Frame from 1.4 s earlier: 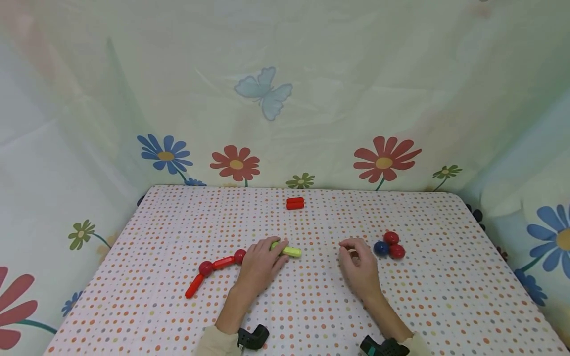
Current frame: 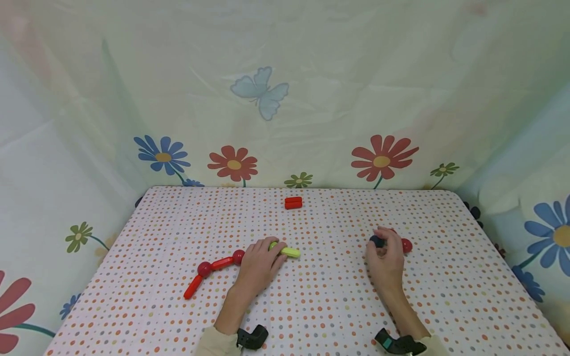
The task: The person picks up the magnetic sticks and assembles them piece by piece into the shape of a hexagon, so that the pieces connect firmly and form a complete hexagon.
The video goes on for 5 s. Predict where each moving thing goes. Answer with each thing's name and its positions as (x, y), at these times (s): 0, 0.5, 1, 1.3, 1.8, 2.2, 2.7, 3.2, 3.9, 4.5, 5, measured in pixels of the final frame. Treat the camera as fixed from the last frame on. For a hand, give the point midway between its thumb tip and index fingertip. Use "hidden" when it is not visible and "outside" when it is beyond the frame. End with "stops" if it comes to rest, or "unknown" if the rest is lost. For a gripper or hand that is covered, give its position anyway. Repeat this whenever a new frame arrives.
chain of red and green magnetic sticks and balls: (238, 257) (237, 257) (237, 257) (238, 257) (241, 256) (242, 256) (244, 256) (247, 256) (248, 257) (251, 259) (258, 260)
blue magnetic ball: (377, 240) (374, 243) (366, 243) (351, 248) (316, 259) (314, 261) (313, 262) (313, 262) (315, 260) (318, 257) (311, 249)
left hand: (299, 251) (299, 251) (299, 251) (299, 251) (302, 255) (304, 255) (304, 254) (265, 254) (245, 265) (263, 267) (267, 267)
right hand: (387, 238) (383, 241) (376, 241) (358, 247) (327, 260) (325, 263) (323, 264) (324, 265) (326, 262) (329, 258) (322, 248)

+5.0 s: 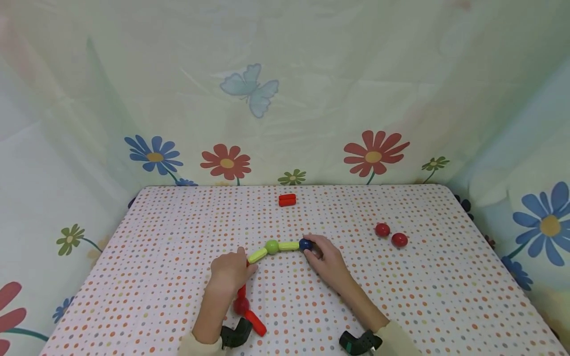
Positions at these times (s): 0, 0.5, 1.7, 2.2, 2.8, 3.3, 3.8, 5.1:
chain of red and green magnetic sticks and balls: (253, 258) (252, 259) (253, 255) (239, 268) (239, 268) (240, 270) (240, 271) (254, 293)
left hand: (262, 264) (262, 262) (263, 269) (270, 316) (278, 314) (286, 314) (287, 314) (305, 244)

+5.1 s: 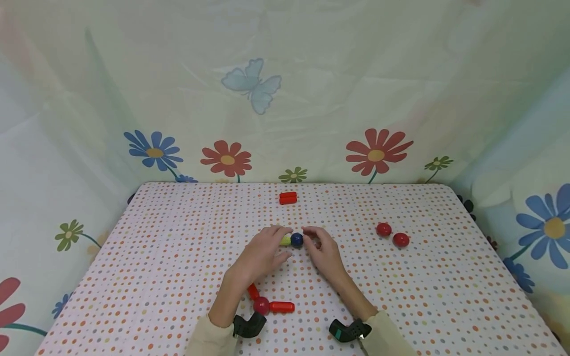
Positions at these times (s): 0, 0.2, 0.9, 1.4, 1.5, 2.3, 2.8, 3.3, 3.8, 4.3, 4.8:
blue magnetic ball: (297, 240) (297, 241) (297, 240) (296, 240) (296, 240) (295, 239) (296, 239) (291, 234) (290, 235) (287, 235) (283, 233)
red magnetic stick: (289, 201) (289, 201) (289, 201) (289, 201) (289, 201) (289, 201) (287, 202) (286, 202) (287, 206) (294, 212) (301, 233)
left hand: (305, 242) (309, 240) (308, 240) (307, 237) (307, 237) (305, 236) (306, 237) (302, 234) (299, 234) (298, 234) (293, 232)
right hand: (316, 232) (316, 231) (315, 233) (315, 234) (315, 234) (308, 200) (304, 204) (303, 207) (299, 209) (306, 215) (305, 232)

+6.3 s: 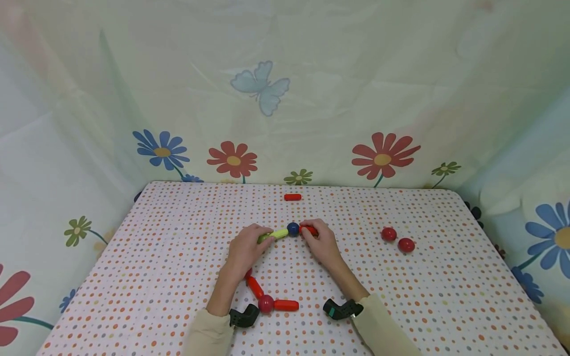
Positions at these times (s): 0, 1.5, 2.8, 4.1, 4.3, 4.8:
blue magnetic ball: (293, 229) (285, 231) (281, 232) (276, 227) stops
red magnetic stick: (308, 230) (300, 231) (297, 230) (291, 225) stops
left hand: (286, 236) (290, 242) (301, 231) (295, 227) stops
right hand: (314, 226) (314, 227) (321, 224) (352, 225) (373, 230) (402, 231)

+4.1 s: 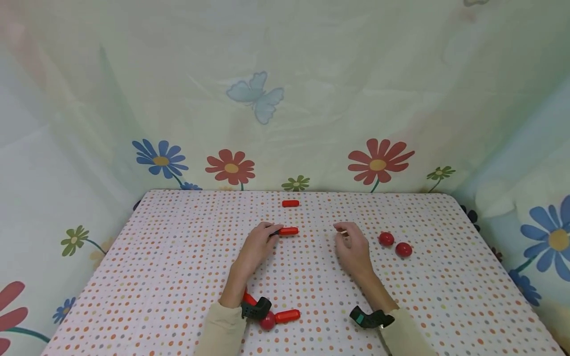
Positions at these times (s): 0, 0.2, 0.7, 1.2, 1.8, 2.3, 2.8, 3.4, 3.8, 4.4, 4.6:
red magnetic ball: (386, 238) (386, 238) (387, 238) (387, 238) (386, 237) (387, 234) (388, 233) (385, 231) (376, 232) (333, 229) (316, 225)
right hand: (350, 230) (370, 234) (399, 235) (399, 234) (397, 234) (400, 233) (401, 231) (398, 230) (387, 231) (347, 226) (331, 222)

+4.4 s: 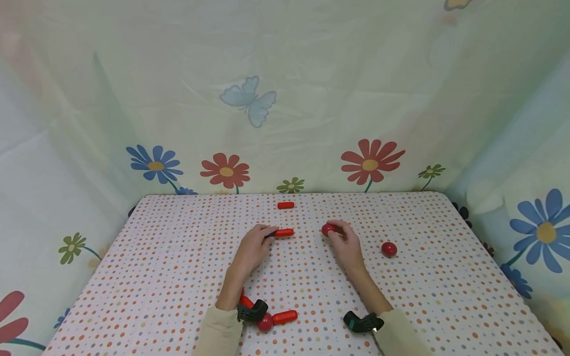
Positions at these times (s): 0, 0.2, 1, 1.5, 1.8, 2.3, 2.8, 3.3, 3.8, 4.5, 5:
blue magnetic ball: (271, 234) (270, 234) (266, 231) (264, 231) (260, 229) (258, 228) (256, 229) hidden hidden hidden hidden
red magnetic stick: (284, 232) (284, 233) (280, 229) (278, 229) (273, 228) (273, 231) (270, 237) (266, 235) stops
red magnetic ball: (329, 229) (312, 226) (298, 225) (293, 227) (289, 227) (287, 232) (282, 239) (278, 237) stops
left hand: (288, 233) (288, 233) (284, 228) (283, 228) (278, 226) (277, 228) (280, 236) (276, 234) stops
right hand: (342, 226) (326, 222) (313, 220) (307, 223) (302, 224) (301, 228) (294, 236) stops

